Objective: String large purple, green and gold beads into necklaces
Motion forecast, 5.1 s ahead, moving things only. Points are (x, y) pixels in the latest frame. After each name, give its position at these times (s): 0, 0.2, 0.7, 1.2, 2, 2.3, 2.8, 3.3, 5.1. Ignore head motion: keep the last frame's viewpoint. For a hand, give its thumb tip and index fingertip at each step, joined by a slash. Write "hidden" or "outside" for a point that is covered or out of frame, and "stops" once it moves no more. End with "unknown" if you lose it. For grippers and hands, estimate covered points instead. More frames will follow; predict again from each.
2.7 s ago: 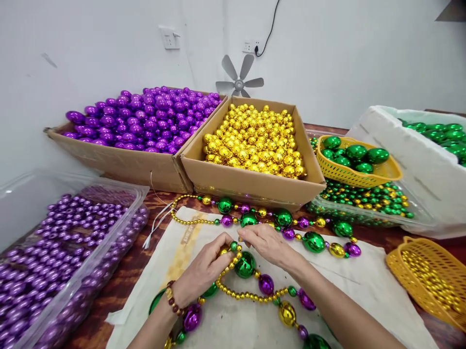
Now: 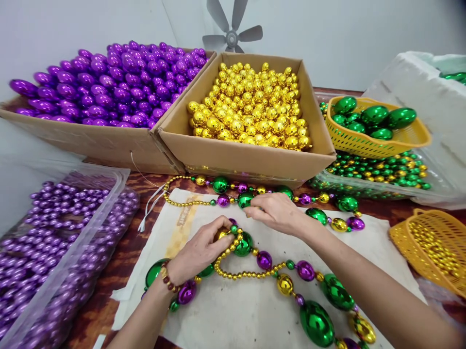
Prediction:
purple, green and gold bead necklace: (251, 269) (251, 269) (253, 284) (266, 290) (273, 282) (272, 283) (270, 281) (286, 270) hidden
small yellow and blue craft knife: hidden hidden (258, 252) (269, 263) hidden hidden hidden (363, 236) outside
left hand: (232, 236)/(233, 237) (227, 235)/(227, 235) (231, 266)/(235, 256) (243, 287)/(246, 265) (256, 271)/(259, 256) (256, 267)/(258, 252) (258, 265)/(261, 248) (250, 259)/(242, 239) (168, 288)/(181, 235)
right hand: (247, 211)/(260, 219) (256, 220)/(263, 231) (244, 262)/(243, 261) (259, 273)/(254, 271) (275, 246)/(266, 268) (271, 244)/(267, 263) (269, 241)/(264, 253) (372, 244)/(365, 241) unknown

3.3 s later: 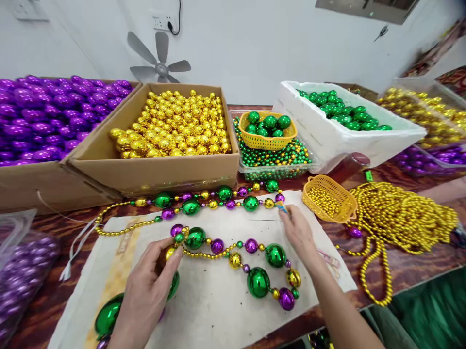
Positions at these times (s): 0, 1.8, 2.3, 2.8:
purple, green and gold bead necklace: (217, 252) hidden (348, 53) (387, 253)
small yellow and blue craft knife: (282, 208) (312, 270) hidden hidden
left hand: (181, 253)/(176, 242) (67, 285)/(88, 246) (213, 289)/(215, 262) (233, 297)/(230, 266)

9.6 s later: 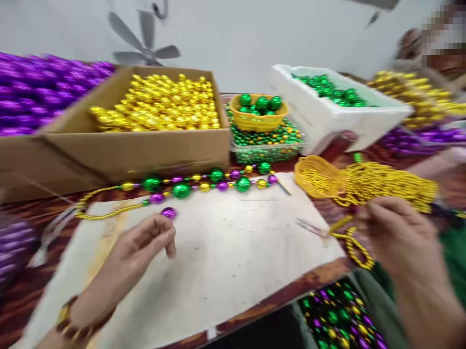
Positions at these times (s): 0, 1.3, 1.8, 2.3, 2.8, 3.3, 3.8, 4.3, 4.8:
strand of small gold beads: hidden (354, 244) (354, 244) (358, 243) (357, 241) (347, 242) (342, 243) (343, 242) (347, 242)
thin white thread: hidden (211, 233) (209, 234) (216, 231) (226, 236) (219, 243) (209, 235) stops
left hand: (178, 234)/(178, 234) (262, 233)/(260, 225) (261, 234)/(258, 224) (286, 244)/(282, 234) (282, 240)/(285, 242) (282, 242)/(284, 238) (275, 236)/(280, 245) stops

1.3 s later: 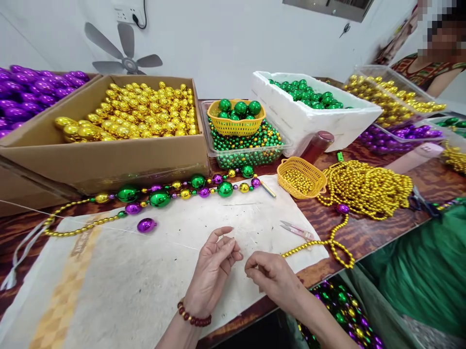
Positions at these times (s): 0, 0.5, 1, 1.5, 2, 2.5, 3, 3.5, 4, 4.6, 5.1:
strand of small gold beads: (324, 243) (323, 244) (325, 242) (324, 241) (316, 242) (313, 243) (312, 243) (316, 242) stops
thin white thread: (178, 244) (176, 246) (183, 242) (195, 246) (187, 254) (177, 247) (178, 247) (177, 246) (181, 243) (178, 242) (179, 247)
left hand: (233, 240)/(233, 231) (232, 241)/(231, 230) (257, 249)/(255, 239) (254, 245)/(258, 248) (255, 247)/(258, 243) (249, 242)/(254, 251) (246, 242)/(252, 247) (248, 241)/(251, 250) (253, 249)/(254, 254) (252, 253)/(255, 260) (259, 252)/(260, 247)
right hand: (252, 271)/(251, 278) (252, 278)/(247, 285) (262, 251)/(258, 261) (269, 248)/(259, 243) (260, 254)/(246, 232) (259, 241)/(250, 242) (268, 227)/(268, 230) (272, 217)/(273, 220) (268, 230)/(266, 224) (272, 224)/(274, 215) (275, 223)/(277, 217)

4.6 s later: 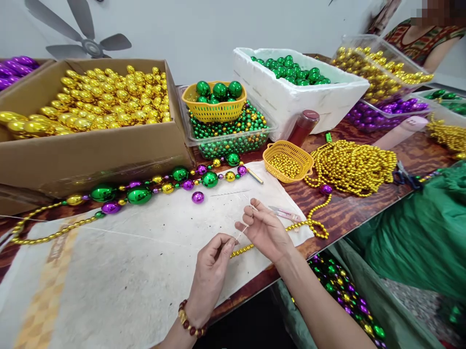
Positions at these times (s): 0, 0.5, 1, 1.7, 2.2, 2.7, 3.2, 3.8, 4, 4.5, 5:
thin white thread: (153, 239) (153, 245) (140, 270) (124, 279) (204, 256) (180, 253) (150, 249) (148, 248) (150, 248) (154, 249) (152, 246)
left hand: (235, 242)/(238, 248) (240, 240)/(244, 235) (231, 238)/(238, 238) (199, 226)/(201, 218) (202, 238)/(201, 249) (192, 224)/(193, 226) (227, 230)/(230, 230) (228, 238)/(228, 254) (227, 236)/(226, 251) (233, 235)/(234, 248) (233, 235)/(235, 245)
right hand: (254, 211)/(256, 202) (256, 210)/(259, 204) (246, 218)/(242, 210) (240, 238)/(237, 244) (243, 232)/(241, 238) (246, 225)/(244, 231) (235, 243)/(229, 245) (239, 241)/(232, 247) (253, 235)/(254, 247) (246, 237)/(240, 241) (248, 230)/(241, 222)

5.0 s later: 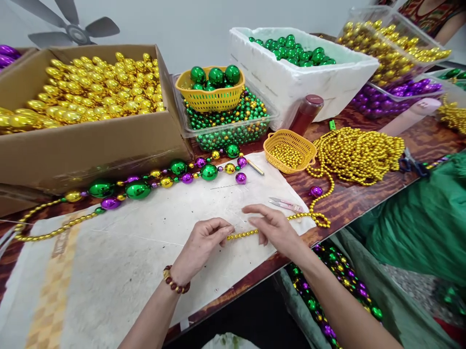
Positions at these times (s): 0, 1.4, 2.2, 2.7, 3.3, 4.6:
strand of small gold beads: (296, 216) (294, 217) (291, 221) (289, 222) (296, 226) (269, 267)
thin white thread: (149, 241) (145, 241) (142, 239) (139, 241) (138, 249) hidden
left hand: (233, 228)/(234, 237) (228, 224)/(232, 220) (226, 220)/(226, 229) (222, 220)/(227, 228) (226, 222)/(231, 227) (197, 280)/(183, 295)
right hand: (248, 222)/(241, 214) (236, 226)/(225, 209) (237, 221)/(228, 221) (233, 216)/(231, 219) (244, 195)/(245, 193) (304, 210)/(299, 209)

